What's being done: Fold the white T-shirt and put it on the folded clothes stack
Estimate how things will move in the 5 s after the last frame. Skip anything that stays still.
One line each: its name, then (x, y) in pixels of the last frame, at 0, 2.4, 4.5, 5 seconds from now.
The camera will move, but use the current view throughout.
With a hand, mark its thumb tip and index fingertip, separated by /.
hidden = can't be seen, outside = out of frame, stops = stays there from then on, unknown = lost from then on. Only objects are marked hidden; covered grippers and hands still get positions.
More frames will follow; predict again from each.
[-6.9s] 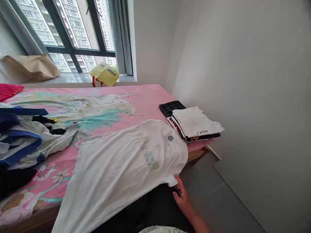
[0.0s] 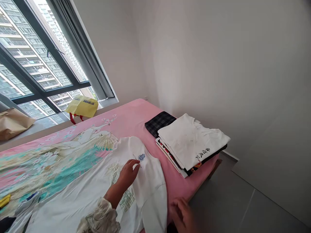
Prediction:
white T-shirt with blue logo: (104, 191) (118, 181) (116, 181) (126, 181)
left hand: (138, 165)/(140, 163) (125, 148)/(125, 150) (116, 134)/(115, 136) (136, 141)/(140, 137)

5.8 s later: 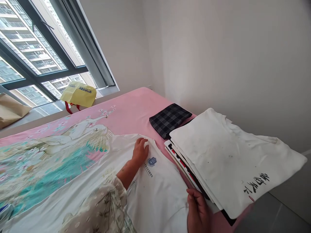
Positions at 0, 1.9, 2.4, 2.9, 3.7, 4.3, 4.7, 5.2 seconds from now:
white T-shirt with blue logo: (134, 207) outside outside outside outside outside outside outside
left hand: (147, 146)/(148, 141) outside (11, 227)/outside (8, 228)/(17, 222) outside (49, 217)/(48, 206) outside unknown

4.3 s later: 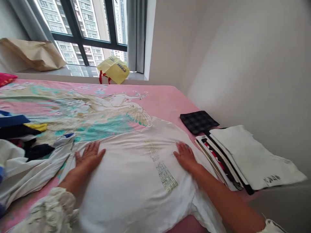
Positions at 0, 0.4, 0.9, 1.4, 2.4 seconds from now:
white T-shirt with blue logo: (138, 173) (138, 173) (139, 179) (137, 178) (139, 216)
left hand: (107, 149)/(103, 142) (133, 223)/(138, 198) unknown
right hand: (174, 153)/(176, 145) (208, 187)/(206, 173) (234, 225)/(217, 219) outside/(225, 214) outside

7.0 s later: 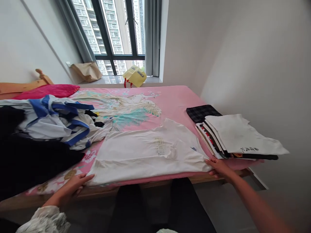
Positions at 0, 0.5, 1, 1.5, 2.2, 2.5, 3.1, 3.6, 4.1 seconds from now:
left hand: (96, 174)/(92, 179) (93, 181)/(87, 186) (94, 178)/(85, 186) (125, 181)/(129, 171) (115, 175)/(111, 164) (111, 173)/(106, 163) (123, 145)/(125, 140) (113, 136)/(115, 131) (108, 136)/(111, 136)
right hand: (203, 160)/(206, 162) (204, 162)/(206, 165) (204, 162)/(205, 166) (182, 163)/(179, 159) (172, 155)/(175, 148) (170, 157)/(174, 148) (165, 145)/(164, 140) (169, 122)/(169, 118) (170, 124)/(171, 124)

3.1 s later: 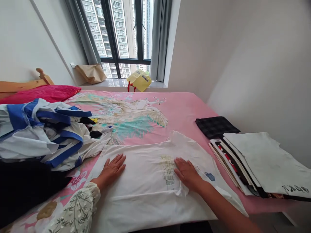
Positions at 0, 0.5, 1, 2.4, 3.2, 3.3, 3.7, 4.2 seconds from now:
white T-shirt with blue logo: (155, 181) (153, 177) (152, 180) (147, 198) (151, 192) stops
left hand: (123, 164)/(125, 157) (112, 149)/(115, 142) (105, 150)/(109, 150) (190, 232)/(199, 224) (189, 188)/(180, 172) (192, 187)/(184, 172) (182, 183)/(185, 177) (184, 182)/(190, 177)
right hand: (176, 169)/(174, 160) (178, 136)/(178, 130) (181, 139)/(181, 140) (201, 173)/(197, 170) (212, 190)/(206, 185) (212, 191)/(208, 186) (204, 189)/(205, 185) (212, 193)/(211, 194)

